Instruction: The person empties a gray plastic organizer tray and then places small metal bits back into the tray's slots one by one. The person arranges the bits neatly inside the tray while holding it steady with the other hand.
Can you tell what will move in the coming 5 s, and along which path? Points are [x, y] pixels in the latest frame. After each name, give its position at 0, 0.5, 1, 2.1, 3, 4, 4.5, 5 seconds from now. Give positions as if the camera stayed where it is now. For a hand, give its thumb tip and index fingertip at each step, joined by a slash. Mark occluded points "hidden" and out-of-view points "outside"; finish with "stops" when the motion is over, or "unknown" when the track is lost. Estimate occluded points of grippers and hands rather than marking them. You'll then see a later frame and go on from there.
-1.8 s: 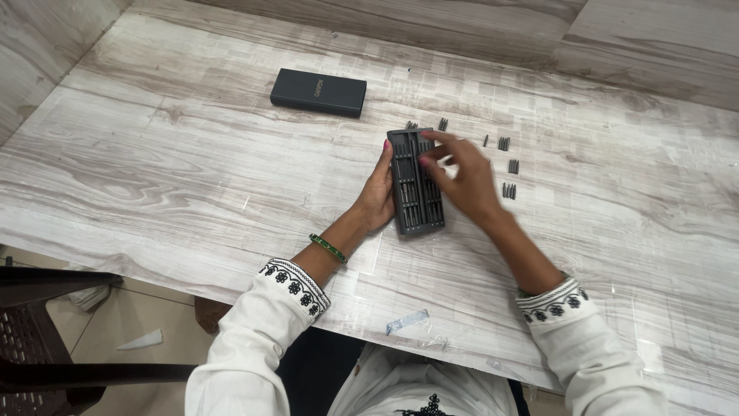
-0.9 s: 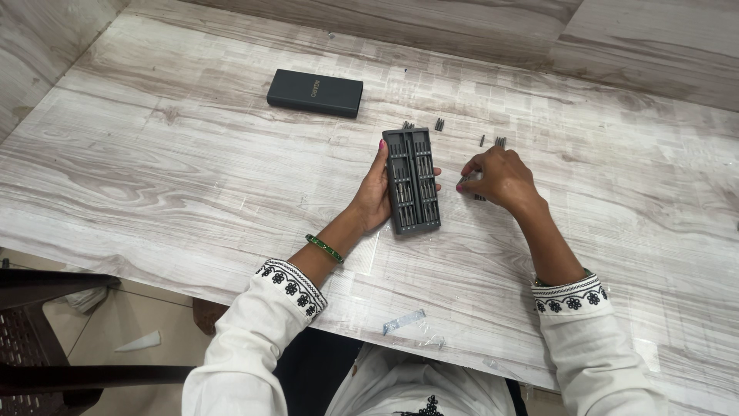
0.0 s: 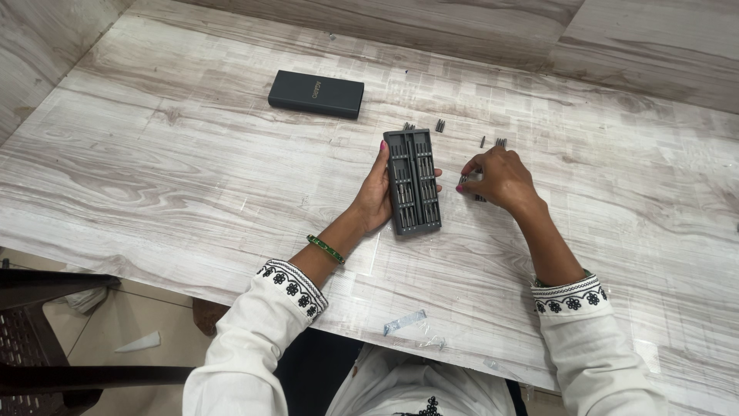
small metal bit: [463, 179] [456, 176] [415, 163] [407, 165] hidden hidden hidden hidden
small metal bit: hidden hidden hidden hidden [465, 179] [425, 157] [404, 164] [405, 167]
right hand: [461, 192]/[469, 178] [458, 188]/[463, 177] [419, 171]/[421, 164] [408, 172]/[414, 158] [463, 189]/[470, 178] [425, 165]/[431, 154] [410, 171]/[408, 164] [413, 168]/[413, 161]

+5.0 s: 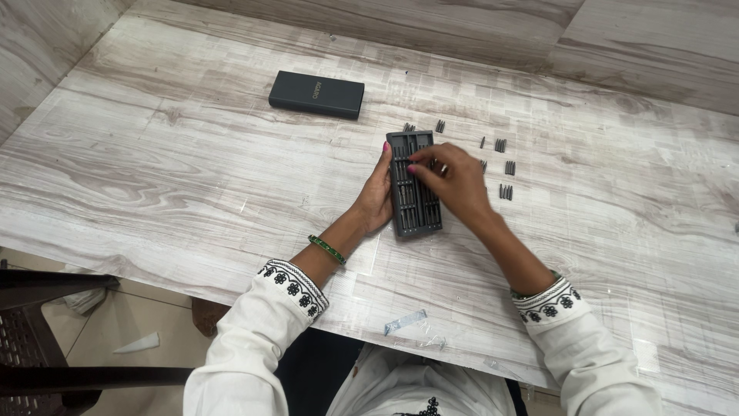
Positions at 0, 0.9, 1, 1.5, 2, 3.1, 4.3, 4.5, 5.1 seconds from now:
small metal bit: hidden [457, 168] [455, 164] [410, 161] [407, 165] hidden hidden hidden hidden
small metal bit: hidden hidden hidden hidden hidden [475, 168] [437, 142] [426, 150] [430, 146]
right hand: [413, 168]/[414, 161] [460, 174]/[460, 165] [458, 168]/[457, 160] [413, 169]/[413, 158] [412, 171]/[411, 163] [471, 179]/[480, 163] [443, 151]/[442, 142] [430, 155]/[429, 148] [433, 147]/[432, 140]

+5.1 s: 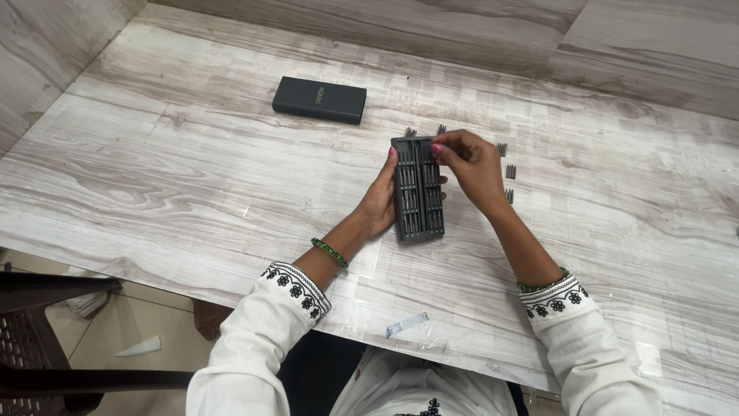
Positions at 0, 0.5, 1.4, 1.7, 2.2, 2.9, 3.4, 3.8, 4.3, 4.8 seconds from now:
small metal bit: hidden hidden hidden [481, 167] [479, 166] [443, 143] [430, 148] stops
right hand: [434, 147]/[433, 140] [434, 149]/[435, 144] [466, 148]/[466, 140] [475, 178]/[490, 162] [474, 178]/[485, 163] [446, 146]/[450, 141] [433, 155]/[433, 145] [457, 143]/[458, 135] [480, 179]/[490, 164] [480, 177]/[487, 164]

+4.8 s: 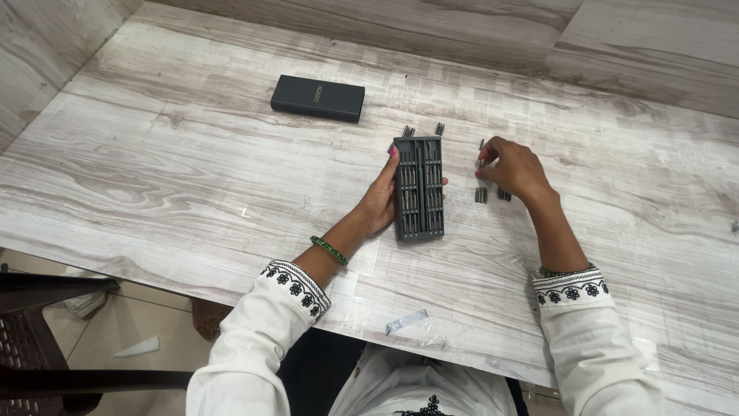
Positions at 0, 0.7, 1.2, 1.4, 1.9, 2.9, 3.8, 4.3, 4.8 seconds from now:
small metal bit: [480, 164] [438, 145] [433, 149] [432, 150] [432, 150] [433, 150] hidden hidden hidden
small metal bit: hidden hidden hidden hidden [481, 164] [468, 171] [439, 147] stops
right hand: [479, 177]/[486, 164] [440, 149]/[444, 146] [435, 156]/[434, 144] [439, 156]/[442, 139] [482, 168]/[483, 162] [471, 177]/[471, 173] [443, 151]/[445, 147] [503, 133]/[499, 127] [486, 154]/[484, 145]

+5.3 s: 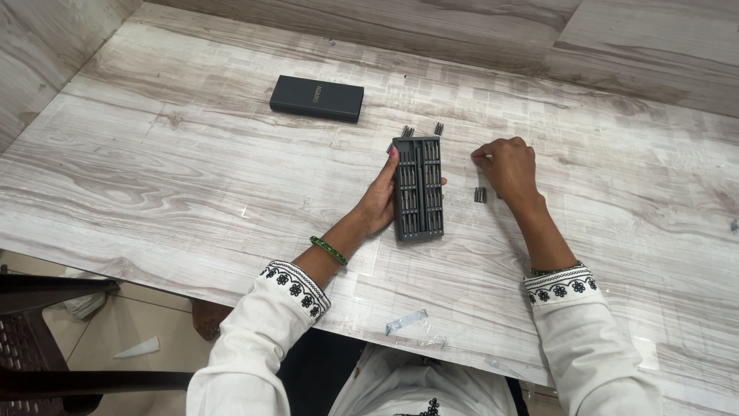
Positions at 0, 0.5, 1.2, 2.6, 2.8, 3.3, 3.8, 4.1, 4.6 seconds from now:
small metal bit: [473, 156] [463, 139] [411, 151] hidden hidden hidden hidden hidden hidden
small metal bit: hidden hidden hidden hidden hidden [505, 146] [503, 144] [466, 141] [417, 153]
left hand: [393, 150]/[432, 157] [392, 150]/[433, 159] [396, 154]/[427, 164] [399, 157]/[428, 172] stops
right hand: [476, 159]/[478, 157] [469, 146]/[462, 141] [415, 159]/[413, 151] [506, 154]/[504, 140] [509, 153]/[514, 137] [505, 154]/[509, 141] [504, 148]/[510, 142] [474, 136]/[477, 128] [420, 159]/[422, 152]

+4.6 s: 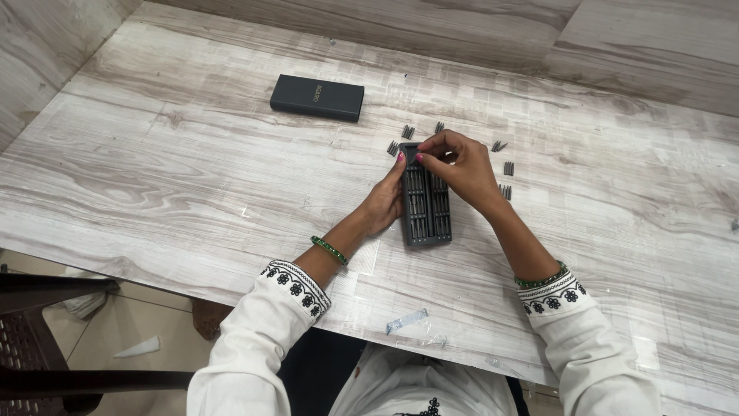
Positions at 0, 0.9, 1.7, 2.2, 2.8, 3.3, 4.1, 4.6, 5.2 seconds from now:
small metal bit: hidden hidden [501, 148] [501, 145] [463, 140] [413, 153] hidden hidden hidden
right hand: [420, 159]/[422, 152] [467, 142]/[470, 134] [494, 158]/[505, 149] [493, 155]/[506, 144] [466, 135]/[467, 130] [418, 157]/[419, 152] [441, 146]/[440, 137] [504, 153]/[499, 149] [500, 150]/[503, 133]

